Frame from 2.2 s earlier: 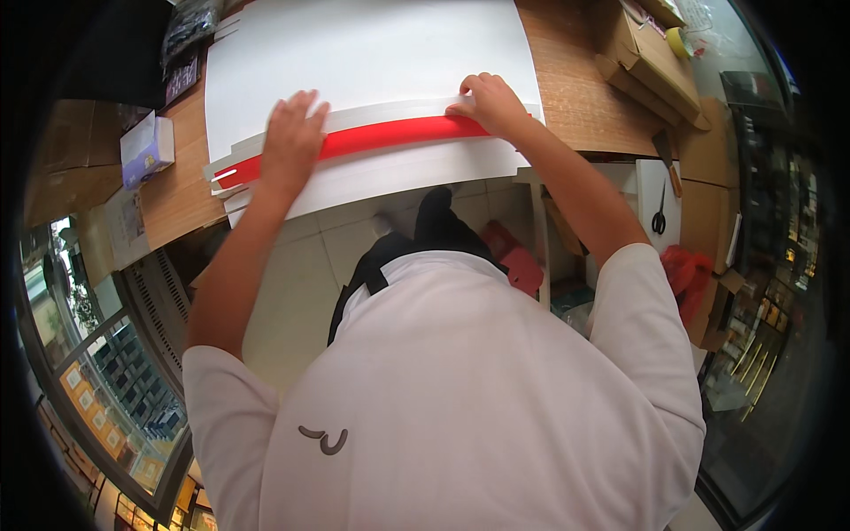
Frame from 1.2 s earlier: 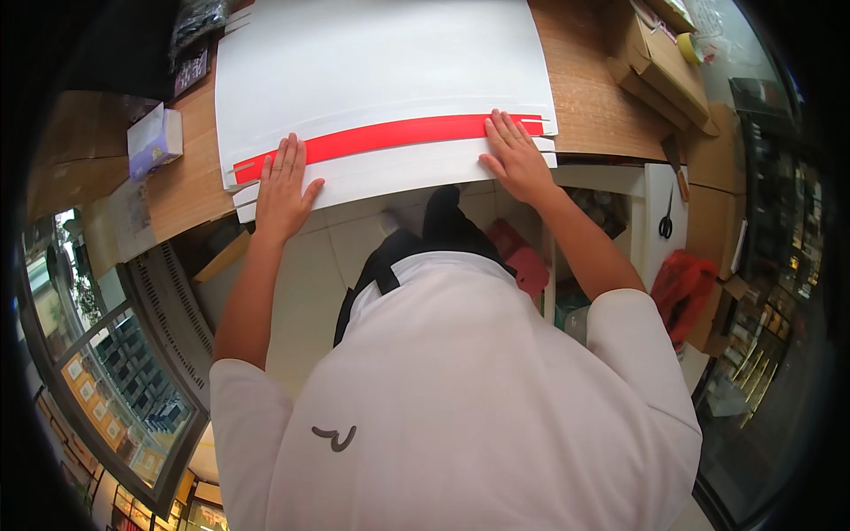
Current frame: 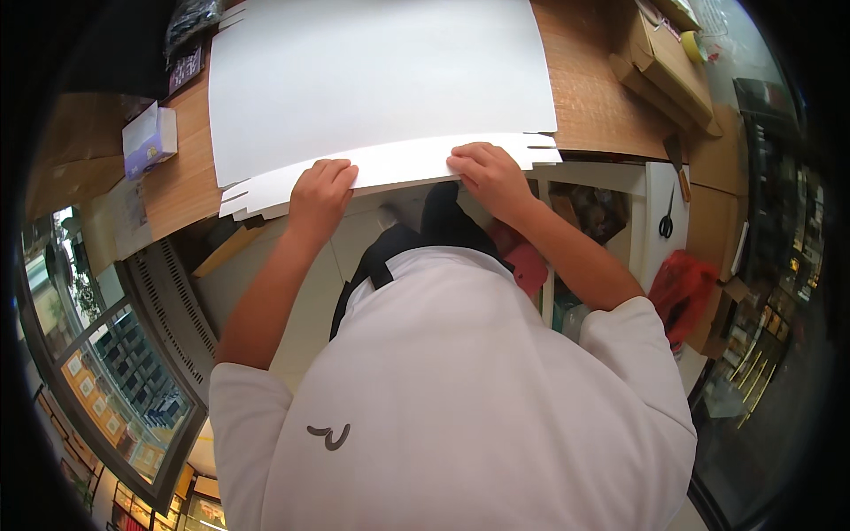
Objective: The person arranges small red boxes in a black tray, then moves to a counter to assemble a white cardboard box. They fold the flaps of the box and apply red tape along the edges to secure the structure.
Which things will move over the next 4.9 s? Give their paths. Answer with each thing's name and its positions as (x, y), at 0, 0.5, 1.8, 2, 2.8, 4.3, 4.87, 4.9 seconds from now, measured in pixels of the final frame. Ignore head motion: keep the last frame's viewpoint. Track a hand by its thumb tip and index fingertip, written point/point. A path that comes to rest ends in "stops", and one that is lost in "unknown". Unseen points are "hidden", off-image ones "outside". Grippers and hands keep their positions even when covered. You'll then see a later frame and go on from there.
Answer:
white cardboard box blank with red underside: (379, 73) (382, 72) (396, 45) (395, 51) (382, 55) stops
left hand: (347, 183)/(353, 171) (347, 178)/(351, 170) (350, 154)/(361, 134) (360, 150)/(364, 129) (332, 146)/(323, 138) (311, 141)/(313, 129) (339, 141)/(349, 119) (339, 141)/(348, 119)
right hand: (461, 170)/(454, 161) (464, 171)/(456, 161) (459, 101)/(455, 89) (451, 124)/(448, 111) (441, 125)/(442, 122) (470, 120)/(465, 111) (460, 126)/(450, 111) (455, 125)/(447, 110)

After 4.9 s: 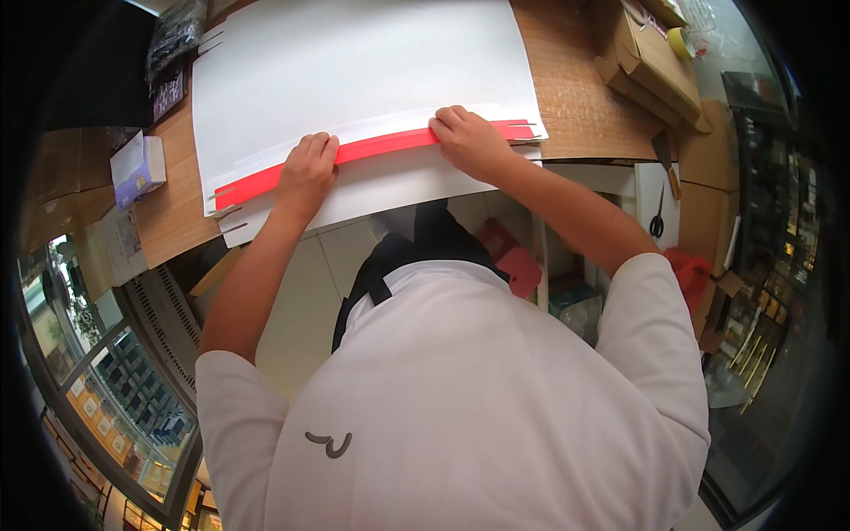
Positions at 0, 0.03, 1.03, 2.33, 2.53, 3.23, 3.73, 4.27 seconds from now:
left hand: (326, 163)/(334, 140) (326, 162)/(334, 140) (325, 166)/(333, 148) (282, 156)/(266, 129) (320, 150)/(303, 112) (313, 170)/(321, 147) (317, 158)/(322, 149) (325, 166)/(325, 150)
right hand: (446, 141)/(436, 126) (441, 140)/(432, 126) (437, 144)/(427, 134) (451, 116)/(468, 93) (451, 114)/(455, 74) (460, 147)/(454, 128) (460, 131)/(453, 124) (450, 135)/(446, 129)

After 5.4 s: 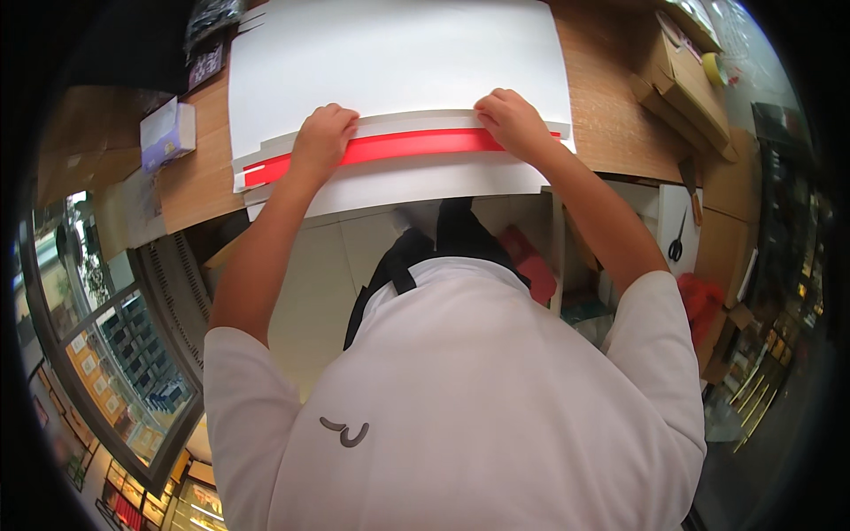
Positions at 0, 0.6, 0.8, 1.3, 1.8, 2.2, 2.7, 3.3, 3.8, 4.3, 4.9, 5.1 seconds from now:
white cardboard box blank with red underside: (398, 64) (381, 78) (383, 87) (380, 87) (384, 89) (400, 87) (416, 80) (414, 83) (414, 70) stops
left hand: (353, 126)/(352, 118) (359, 180)/(363, 163) (367, 213)/(370, 187) (369, 221)/(372, 192) (368, 221)/(372, 192) (364, 223)/(369, 191) (360, 217)/(364, 187) (330, 194)/(344, 166) (329, 152)/(335, 143) (334, 141)/(335, 117) (339, 142)/(346, 127) (350, 154)/(352, 141)
right hand: (482, 113)/(480, 110) (500, 170)/(489, 160) (502, 193)/(485, 181) (501, 196)/(483, 182) (498, 196)/(482, 183) (493, 198)/(480, 185) (511, 194)/(506, 174) (524, 183)/(518, 161) (518, 140)/(521, 128) (514, 133)/(509, 110) (512, 136)/(505, 124) (508, 143)/(504, 134)

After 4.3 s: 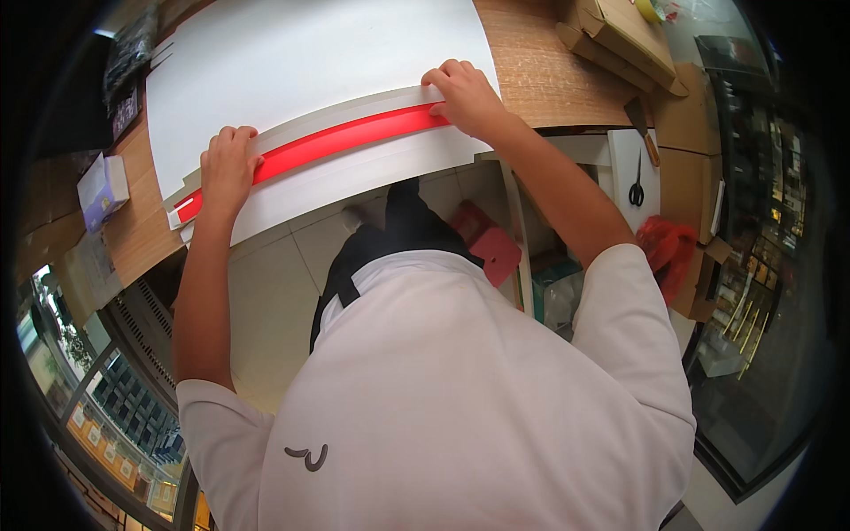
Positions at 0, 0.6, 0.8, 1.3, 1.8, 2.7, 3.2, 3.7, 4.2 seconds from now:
white cardboard box blank with red underside: (319, 69) (320, 68) (321, 67) (322, 62) (326, 61) (337, 65) (330, 85) (320, 88) (317, 93)
left hand: (255, 157)/(251, 132) (260, 157)/(263, 140) (271, 167)/(271, 153) (265, 170)/(269, 156) (266, 172)/(268, 157) (260, 192)/(268, 178) (283, 215)/(287, 200) (285, 209)/(288, 193) (288, 207)/(291, 193)
right hand: (438, 107)/(428, 84) (436, 110)/(426, 100) (432, 118)/(426, 110) (433, 122)/(428, 116) (426, 127)/(426, 119) (437, 150)/(429, 138) (436, 174)/(426, 164) (439, 165)/(427, 153) (421, 173)/(414, 157)

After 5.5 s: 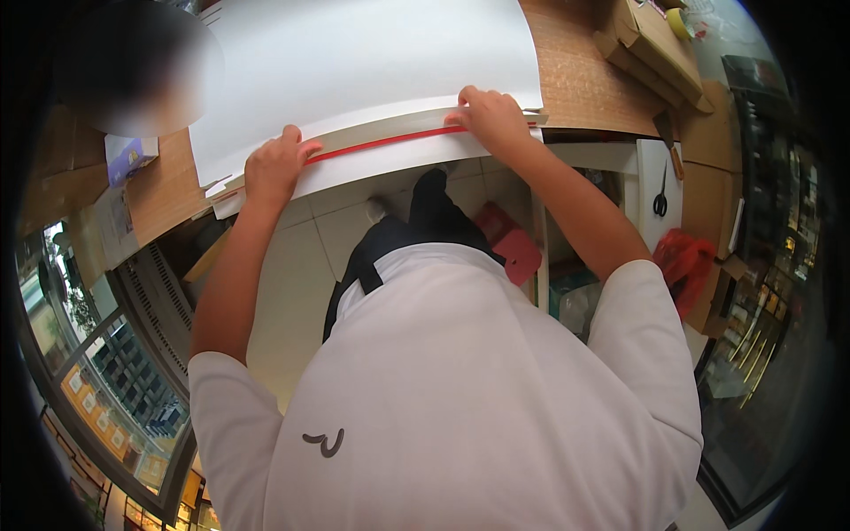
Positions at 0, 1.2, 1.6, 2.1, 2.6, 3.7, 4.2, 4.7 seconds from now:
white cardboard box blank with red underside: (361, 64) (355, 67) (358, 62) (355, 56) (360, 56) (374, 29) (436, 78) (419, 96)
left hand: (315, 148)/(291, 144) (323, 166)/(317, 136) (336, 149)/(334, 139) (298, 133)/(281, 113) (359, 126)/(337, 90) (350, 136)/(350, 105) (335, 190)/(341, 171) (248, 141)/(224, 120)
right hand: (447, 120)/(464, 107) (460, 143)/(464, 116) (414, 137)/(407, 129) (464, 95)/(483, 78) (363, 110)/(386, 120) (569, 82)/(560, 80) (567, 69)/(554, 70) (537, 171)/(532, 158)

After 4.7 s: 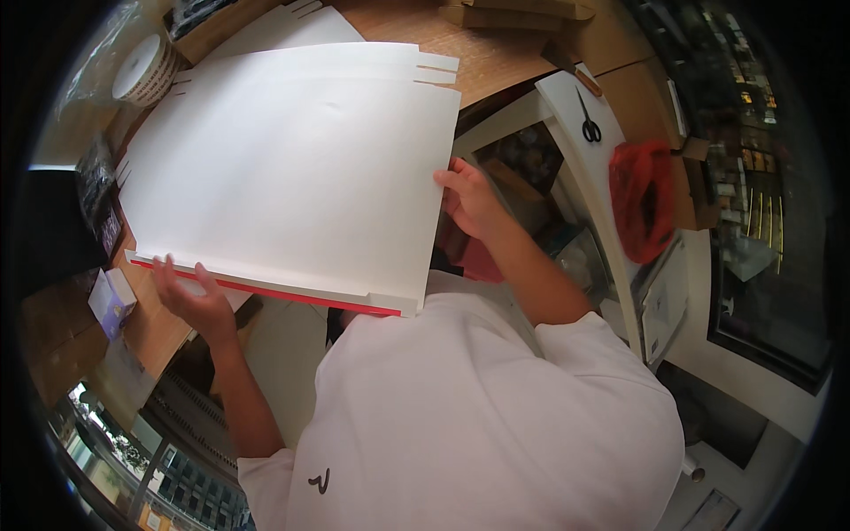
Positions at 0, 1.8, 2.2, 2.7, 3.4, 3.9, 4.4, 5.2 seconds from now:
white cardboard box blank with red underside: (299, 166) (284, 188) (285, 189) (266, 183) (260, 237) (214, 127) (236, 132) (245, 146)
left hand: (194, 266)/(168, 259) (331, 320)/(315, 302) (315, 328)/(303, 304) (302, 351)/(293, 329) (320, 390)/(312, 371) (276, 286)/(267, 261) (270, 244)/(259, 223) (256, 264)/(243, 247)
right hand: (437, 170)/(429, 161) (379, 295)/(371, 297) (390, 250)/(365, 221) (355, 120)/(363, 108) (323, 143)/(313, 134) (320, 26)/(315, 13) (342, 194)/(325, 172) (344, 187)/(330, 177)

